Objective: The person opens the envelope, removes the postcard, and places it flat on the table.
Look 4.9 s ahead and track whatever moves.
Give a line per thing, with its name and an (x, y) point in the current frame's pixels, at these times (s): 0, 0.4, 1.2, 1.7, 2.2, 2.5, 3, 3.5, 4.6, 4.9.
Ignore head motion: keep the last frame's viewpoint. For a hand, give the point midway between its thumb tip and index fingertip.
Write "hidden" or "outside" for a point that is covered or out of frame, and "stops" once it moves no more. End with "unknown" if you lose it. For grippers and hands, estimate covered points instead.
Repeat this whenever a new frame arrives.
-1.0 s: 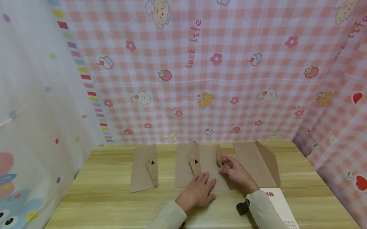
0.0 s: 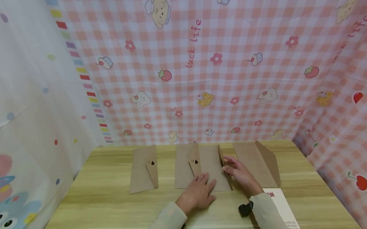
right hand: (220, 159) (222, 158) (228, 160) (230, 161) (231, 162) (230, 163) (227, 162) (224, 161) stops

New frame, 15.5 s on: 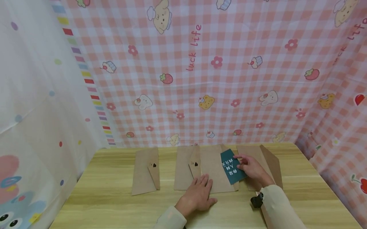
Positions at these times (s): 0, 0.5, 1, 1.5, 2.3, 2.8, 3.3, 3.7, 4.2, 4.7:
teal postcard with white characters: (232, 167) (234, 166) (236, 167) (238, 167) (241, 166) (241, 167) (242, 167) (242, 168) (241, 169) (241, 172)
right hand: (233, 160) (235, 159) (237, 160) (239, 159) (242, 158) (243, 159) (244, 159) (244, 160) (243, 161) (243, 162)

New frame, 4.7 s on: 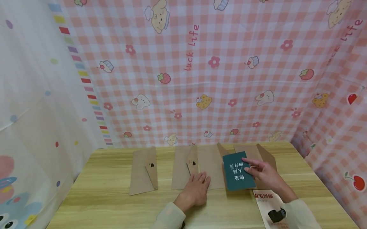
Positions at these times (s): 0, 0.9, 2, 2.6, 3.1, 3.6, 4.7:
teal postcard with white characters: (239, 171) (237, 181) (232, 197) (231, 203) (231, 207) (231, 208) (231, 210)
right hand: (240, 161) (237, 169) (231, 180) (230, 188) (230, 193) stops

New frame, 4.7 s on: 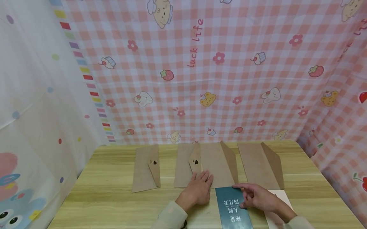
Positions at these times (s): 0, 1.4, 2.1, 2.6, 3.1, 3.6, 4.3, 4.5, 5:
right hand: (232, 192) (231, 193) (231, 192) (230, 192) (229, 191) (226, 183) (218, 175) (215, 173) (209, 170)

